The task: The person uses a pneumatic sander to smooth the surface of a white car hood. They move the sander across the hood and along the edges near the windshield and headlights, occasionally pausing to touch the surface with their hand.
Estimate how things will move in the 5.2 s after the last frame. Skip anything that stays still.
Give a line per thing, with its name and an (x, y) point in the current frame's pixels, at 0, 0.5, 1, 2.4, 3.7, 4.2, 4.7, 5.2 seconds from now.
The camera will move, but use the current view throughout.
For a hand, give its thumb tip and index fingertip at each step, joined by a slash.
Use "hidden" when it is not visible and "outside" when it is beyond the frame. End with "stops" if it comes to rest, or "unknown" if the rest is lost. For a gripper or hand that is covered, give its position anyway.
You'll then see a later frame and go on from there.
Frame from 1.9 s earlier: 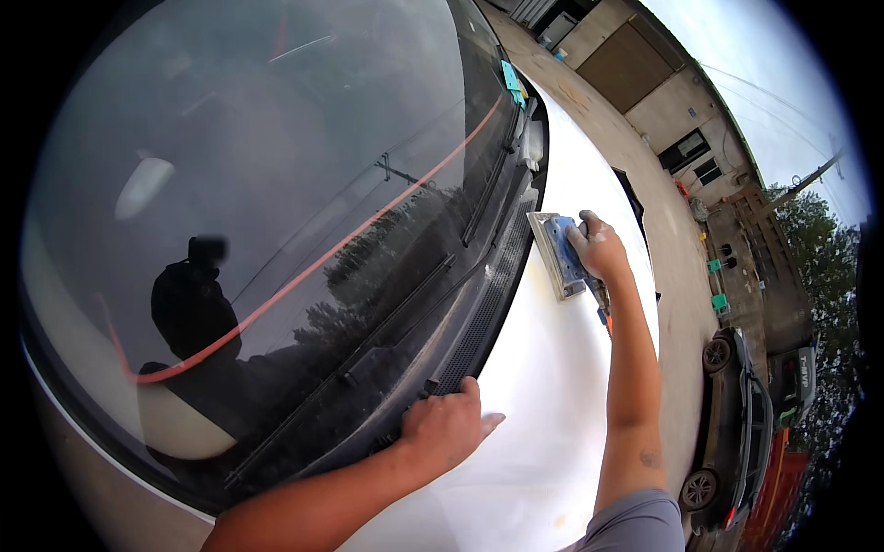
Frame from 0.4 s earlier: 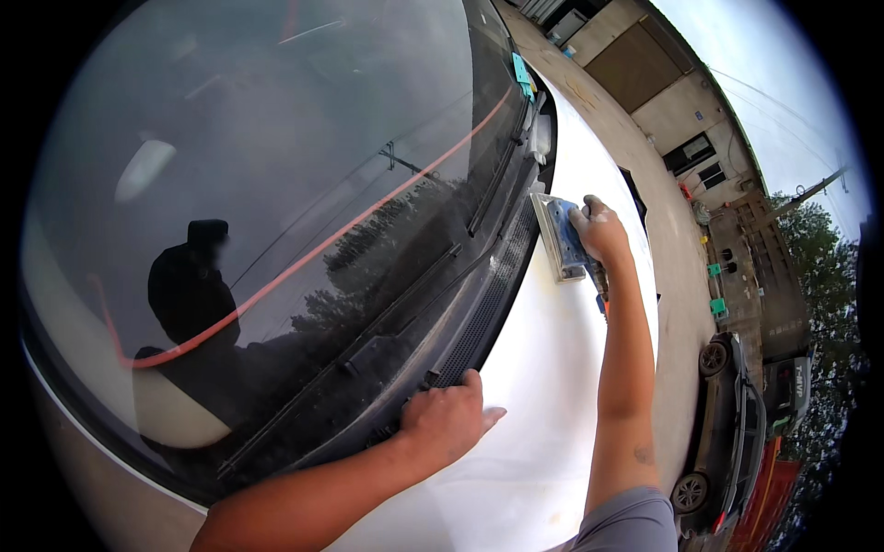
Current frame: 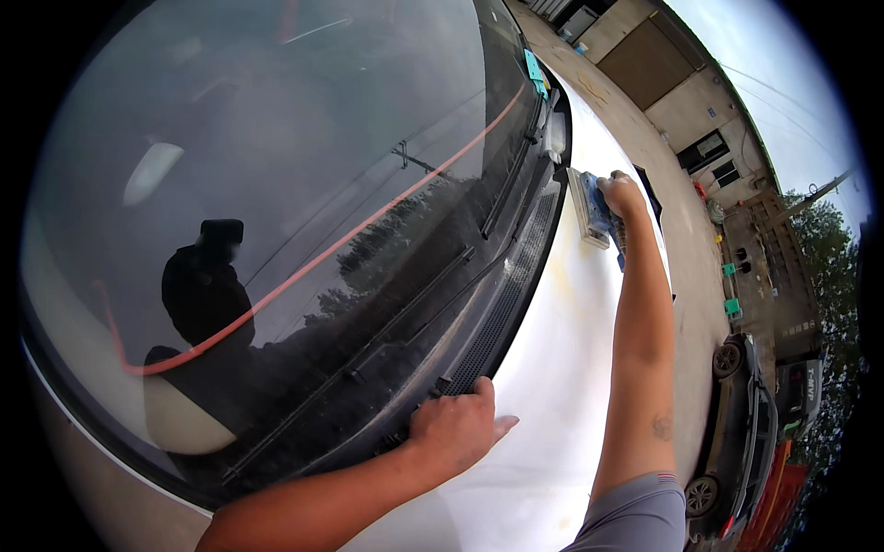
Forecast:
blue pneumatic sander with hoses: (593, 208) (566, 227) (582, 238) (745, 528) outside outside hidden outside
left hand: (509, 421)/(470, 391) (503, 419)/(464, 399) (505, 424)/(465, 393) (666, 535)/(665, 507) unknown
right hand: (598, 179)/(610, 178) (577, 200)/(590, 193) (593, 216)/(605, 207) (735, 547)/(765, 506) outside outside unknown

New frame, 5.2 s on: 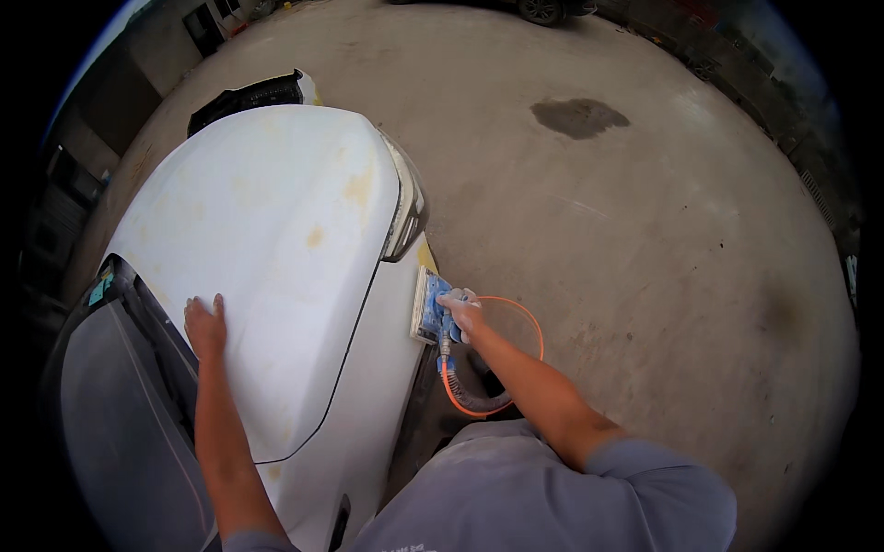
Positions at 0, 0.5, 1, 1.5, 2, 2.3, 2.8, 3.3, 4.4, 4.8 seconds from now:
blue pneumatic sander with hoses: (434, 308) (443, 261) (432, 219) (421, 220) (412, 228) (412, 226) (417, 215) (423, 219) (424, 226) (420, 228)
left hand: (218, 300)/(194, 301) (301, 233)/(278, 219) (348, 168)/(328, 157) (336, 174)/(314, 165) (328, 182)/(305, 173) (327, 179)/(304, 170) (330, 177)/(308, 168) (336, 178)/(315, 168) (337, 181)/(315, 172) unknown
right hand: (441, 299)/(450, 301) (446, 247)/(458, 254) (434, 210)/(440, 215) (425, 209)/(427, 215) (416, 212)/(416, 220) (418, 210)/(420, 218) (421, 199)/(421, 206) (428, 204)/(429, 213) (427, 209)/(428, 217) (425, 211)/(426, 219)

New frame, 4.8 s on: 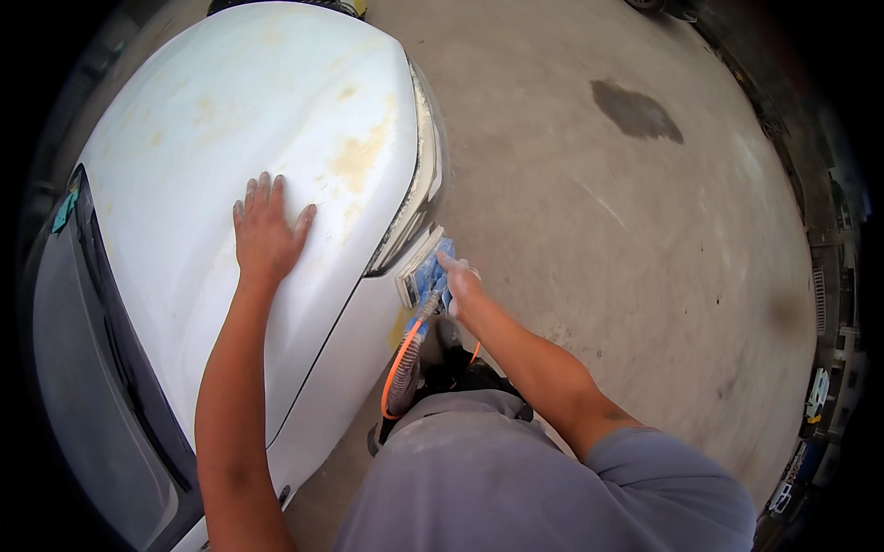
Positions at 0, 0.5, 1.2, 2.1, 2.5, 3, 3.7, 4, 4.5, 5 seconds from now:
blue pneumatic sander with hoses: (428, 270) (435, 263) (433, 266) (424, 344) (458, 290) (436, 298) (409, 361) (423, 334) (420, 353) (438, 326)
right hand: (442, 250)/(441, 257) (448, 249)/(450, 255) (446, 249)/(447, 258) (427, 345)/(453, 344) (467, 280)/(474, 288) (451, 290)/(457, 297) (435, 344)/(430, 359) (450, 317)/(441, 325) (445, 332)/(438, 344) (463, 310)/(456, 315)

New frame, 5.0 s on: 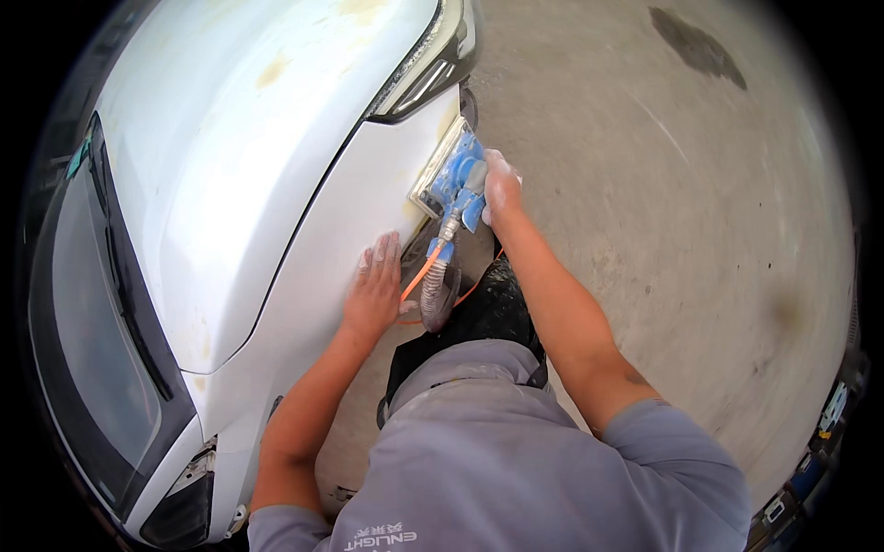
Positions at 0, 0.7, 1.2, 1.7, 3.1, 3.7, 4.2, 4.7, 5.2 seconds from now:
blue pneumatic sander with hoses: (454, 175) (480, 166) (441, 184) (438, 197) (461, 145) (447, 144) (464, 156) (495, 103) (457, 180)
left hand: (413, 304)/(393, 244) (446, 309)/(434, 239) (445, 274)/(425, 263) (424, 279)/(405, 273) (448, 222)/(425, 220) (435, 233)/(413, 230) (447, 239)/(429, 236) (498, 169)/(480, 170) (462, 268)/(444, 263)
right hand: (488, 152)/(479, 162) (520, 144)/(508, 158) (483, 166)/(465, 186) (476, 165)/(468, 199) (499, 125)/(488, 150) (488, 123)/(477, 151) (496, 139)/(487, 159) (526, 88)/(514, 102) (456, 176)/(497, 174)

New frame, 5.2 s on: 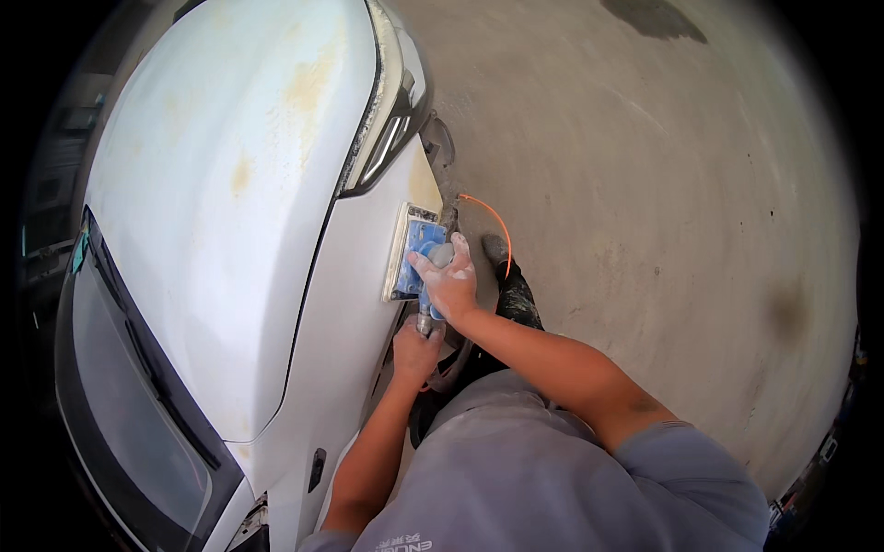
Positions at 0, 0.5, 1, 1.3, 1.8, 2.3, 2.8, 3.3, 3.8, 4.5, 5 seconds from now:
blue pneumatic sander with hoses: (420, 255) (412, 361) (478, 251) (441, 318) (455, 288) (468, 241) (415, 271) (380, 291) (375, 302) (369, 353) (357, 336)
left hand: (439, 331)/(425, 328) (314, 333)/(289, 293) (352, 290)/(332, 241) (357, 261)/(339, 212) (362, 249)/(345, 204) (345, 257)/(327, 214) (301, 269)/(278, 227) unknown
right hand: (415, 256)/(457, 239) (409, 368)/(442, 339) (480, 249)/(504, 233) (440, 326)/(467, 300) (455, 295)/(480, 271) (470, 237)/(493, 223) (409, 271)/(442, 251) (375, 291)/(412, 270) (370, 305)/(403, 285) (364, 353)/(399, 332) (354, 338)/(386, 318)

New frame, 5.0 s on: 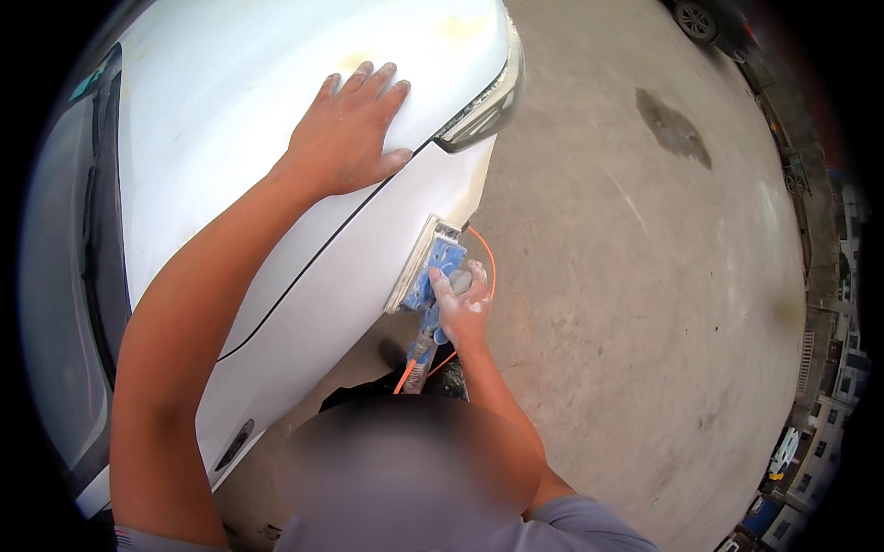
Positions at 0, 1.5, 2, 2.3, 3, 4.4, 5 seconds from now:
blue pneumatic sander with hoses: (434, 270) (564, 219) (536, 226) (556, 233) (583, 151) (573, 124) (558, 123)
left hand: (396, 144)/(399, 83) (529, 140)/(543, 79) (513, 138)/(527, 79) (551, 129)/(557, 48) (590, 30)/outside unknown
right hand: (439, 268)/(473, 261) (575, 207)/(579, 210) (550, 211)/(558, 216) (575, 215)/(578, 225) (595, 136)/(593, 157) (589, 109)/(580, 122) (578, 110)/(568, 131)

